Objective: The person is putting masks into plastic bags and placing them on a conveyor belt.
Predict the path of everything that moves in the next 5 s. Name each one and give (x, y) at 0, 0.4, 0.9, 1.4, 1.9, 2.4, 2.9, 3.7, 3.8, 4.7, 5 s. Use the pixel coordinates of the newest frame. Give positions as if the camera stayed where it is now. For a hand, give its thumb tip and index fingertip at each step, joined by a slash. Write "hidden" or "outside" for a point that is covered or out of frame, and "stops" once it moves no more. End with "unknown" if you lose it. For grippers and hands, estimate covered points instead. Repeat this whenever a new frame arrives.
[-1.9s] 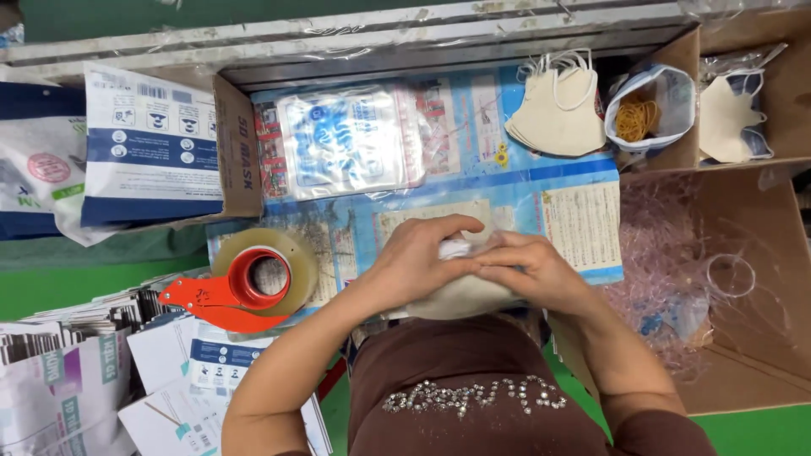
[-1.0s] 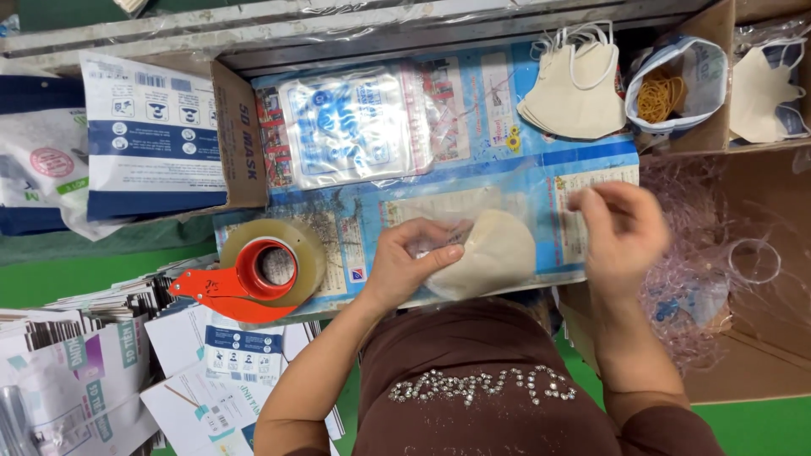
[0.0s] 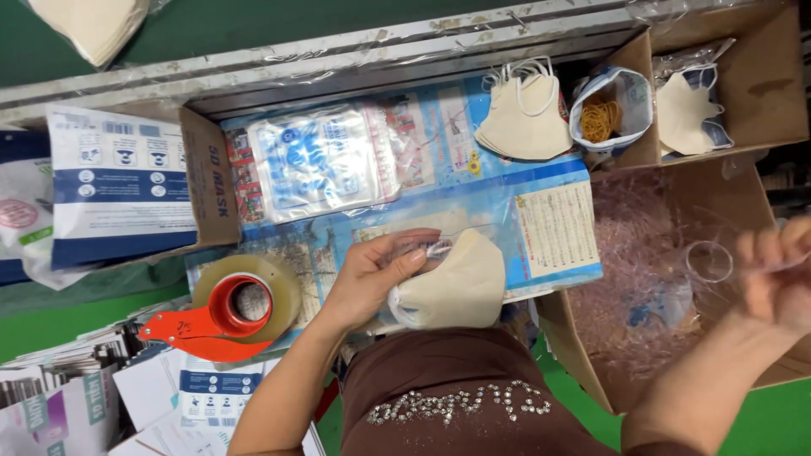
cream masks in clear bag: (454, 284) (480, 287) (472, 326) (469, 303) (179, 14) (46, 18) stops
stack of cream masks: hidden hidden hidden hidden outside outside (460, 8) (504, 258) (431, 218) (443, 251) (456, 268)
left hand: (421, 258)/(437, 236) (454, 249)/(473, 231) (421, 280)/(436, 276) (424, 295)/(421, 290) (218, 115)/(187, 105) (401, 213)/(403, 205) (400, 170)/(357, 116) (329, 219)/(404, 203) (385, 243)/(414, 220) (445, 271)/(443, 238) (450, 270)/(458, 241)
right hand: (794, 244)/(782, 268) (617, 266)/(620, 252) (520, 278)/(511, 269) (520, 269)/(525, 258) (546, 154)/(553, 131) outside (507, 30)/outside (463, 239)/(453, 210) (465, 243)/(460, 211) (447, 247)/(446, 217) (450, 251)/(441, 206)

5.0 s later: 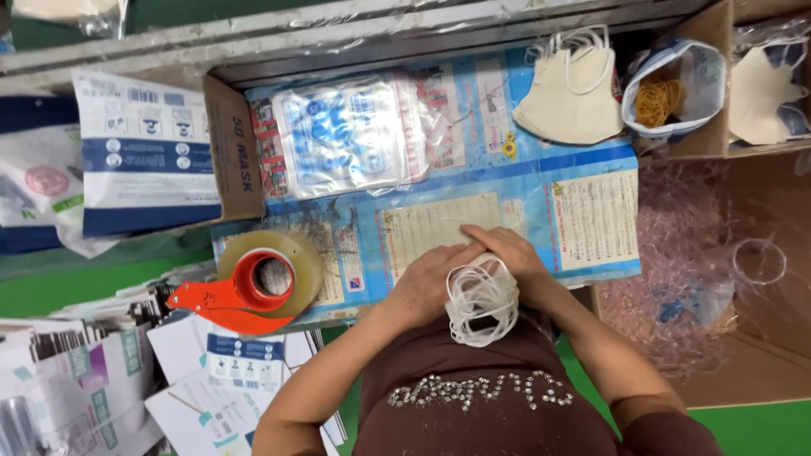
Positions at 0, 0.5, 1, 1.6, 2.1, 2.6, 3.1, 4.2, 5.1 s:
stack of cream masks: (479, 291) (481, 138) (485, 157) (484, 183) (491, 203) (494, 232) (503, 223) (481, 279) (467, 240)
clear plastic bag: (345, 137) (350, 139) (343, 142) (375, 194) (390, 216) (391, 192) (418, 170) (466, 277) (468, 232)
left hand: (472, 288)/(483, 260) (393, 141)/(377, 123) (372, 151)/(367, 143) (421, 210)/(421, 200) (438, 230)/(433, 221) (424, 222)/(415, 217) (410, 204)/(401, 198) (488, 302)/(483, 266) (459, 249)/(438, 250)
right hand: (473, 268)/(469, 221) (458, 164)/(451, 151) (462, 186)/(456, 161) (475, 202)/(465, 187) (465, 232)/(469, 198) (469, 262)/(473, 229) (479, 255)/(488, 220) (475, 303)/(465, 289) (558, 241)/(629, 174)

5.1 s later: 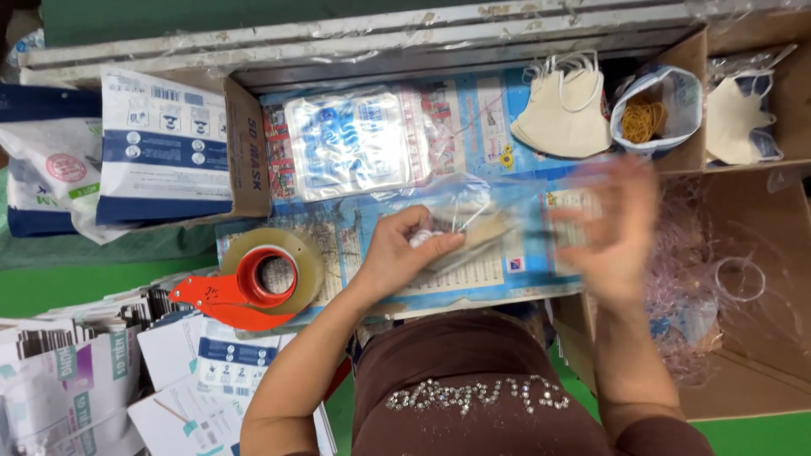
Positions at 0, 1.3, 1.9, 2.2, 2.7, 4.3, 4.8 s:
stack of cream masks: (466, 231) (487, 272) (501, 309) (495, 304) (288, 54) hidden hidden
clear plastic bag: (466, 225) (484, 262) (500, 298) (493, 302) (283, 53) hidden hidden
stack of cream masks: hidden hidden hidden hidden outside (519, 204) (450, 244)
left hand: (458, 242)/(438, 245) (463, 241)/(481, 229) (454, 261)/(472, 250) (423, 273)/(437, 273) (281, 124)/(256, 112) (377, 195)/(459, 176) (442, 277)/(443, 241)
right hand: (553, 227)/(614, 162) (749, 277)/(745, 289) (538, 259)/(530, 247) (554, 272)/(540, 262) (571, 53)/(592, 15) (502, 259)/(498, 216) (455, 265)/(459, 212)

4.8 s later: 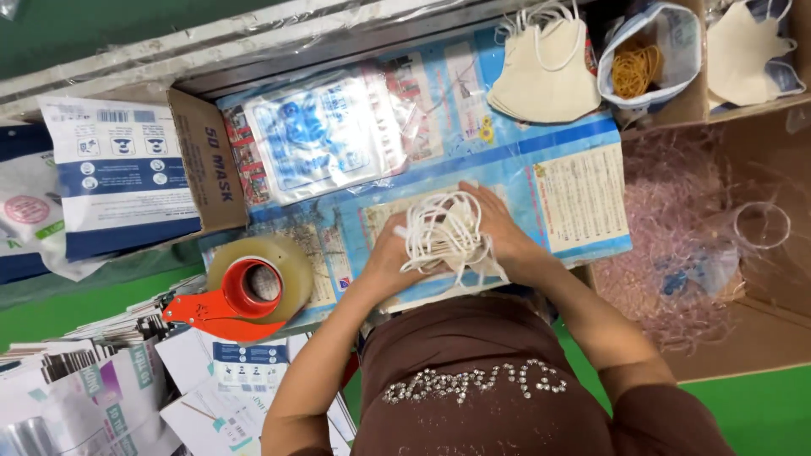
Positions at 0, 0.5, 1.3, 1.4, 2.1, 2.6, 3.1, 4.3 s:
stack of cream masks: (446, 236) (446, 222) (436, 210) (448, 242) (458, 282) (402, 98) (416, 162) (427, 215)
clear plastic bag: hidden hidden hidden hidden (317, 130) (308, 132) (348, 185) (432, 213)
left hand: (445, 268)/(441, 230) (438, 278)/(438, 222) (430, 244)/(435, 231) (433, 258)/(444, 231) (452, 272)/(464, 254) (347, 114)/(342, 111) (392, 213)/(392, 201) (418, 217)/(412, 208)
right hand: (457, 253)/(455, 196) (467, 246)/(462, 204) (457, 233)/(476, 182) (478, 234)/(492, 164) (454, 260)/(436, 210) (397, 130)/(403, 107) (416, 184)/(415, 162) (478, 204)/(488, 181)

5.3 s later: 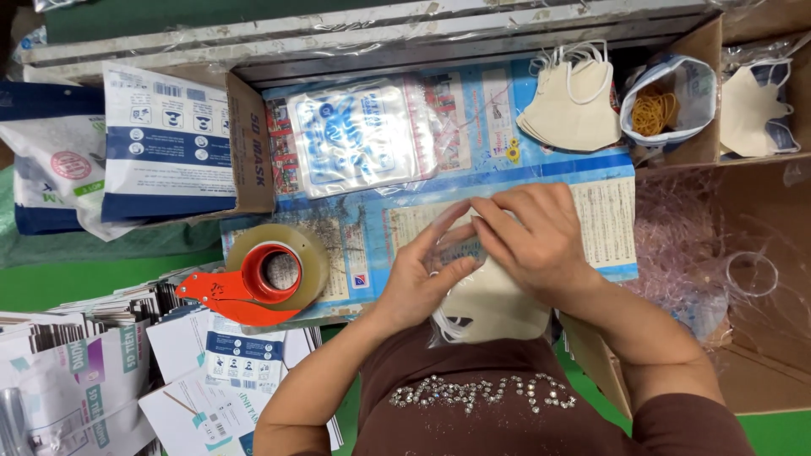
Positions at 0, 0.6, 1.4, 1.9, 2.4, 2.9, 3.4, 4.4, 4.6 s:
stack of cream masks: (492, 301) (477, 278) (502, 326) (486, 270) outside hidden hidden hidden hidden
clear plastic bag: (489, 289) (477, 266) (502, 322) (484, 269) outside hidden hidden hidden hidden
stack of cream masks: hidden hidden hidden hidden outside outside (446, 225) (466, 217) (470, 227)
left hand: (473, 262)/(464, 204) (463, 248)/(471, 218) (441, 287)/(457, 288) (423, 248)/(424, 241) (405, 202)/(402, 186) (415, 180)/(389, 139) (441, 236)/(437, 203) (380, 207)/(446, 230) (446, 260)/(450, 239)
right hand: (480, 226)/(480, 200) (792, 281)/(792, 291) (547, 280)/(542, 277) (561, 209)/(561, 194) outside outside (463, 269)/(475, 186) (473, 245)/(476, 206) (476, 256)/(482, 218)

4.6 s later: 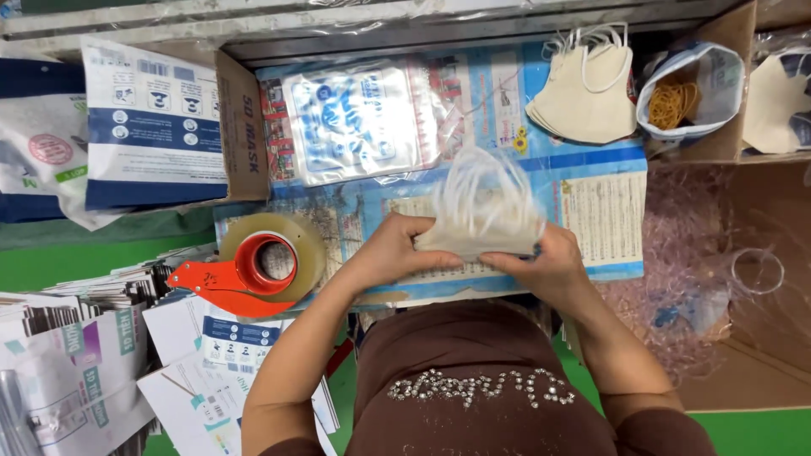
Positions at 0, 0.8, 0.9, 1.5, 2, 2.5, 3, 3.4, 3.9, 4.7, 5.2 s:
stack of cream masks: (482, 225) (490, 279) (481, 273) (476, 107) (479, 158) (496, 175) (496, 246) (473, 265) (481, 248) (495, 303) (483, 275)
clear plastic bag: hidden hidden (359, 117) (355, 118) (349, 120) (410, 193) (442, 253) (449, 270) (481, 243) (491, 287) (479, 262)
left hand: (455, 260)/(459, 236) (474, 281)/(483, 259) (471, 281)/(477, 264) (402, 116)/(390, 103) (379, 140)/(374, 131) (442, 217)/(442, 201) (475, 274)/(457, 249) (483, 285)/(484, 241) (470, 251)/(470, 227) (474, 259)/(475, 206) (463, 247)/(456, 186)
right hand: (487, 257)/(494, 216) (475, 259)/(480, 217) (476, 259)/(482, 210) (448, 141)/(451, 114) (464, 174)/(460, 155) (465, 206)/(471, 167) (468, 284)/(465, 254) (464, 292)/(459, 263) (514, 237)/(514, 219) (501, 231)/(508, 215) (537, 190)/(545, 169)

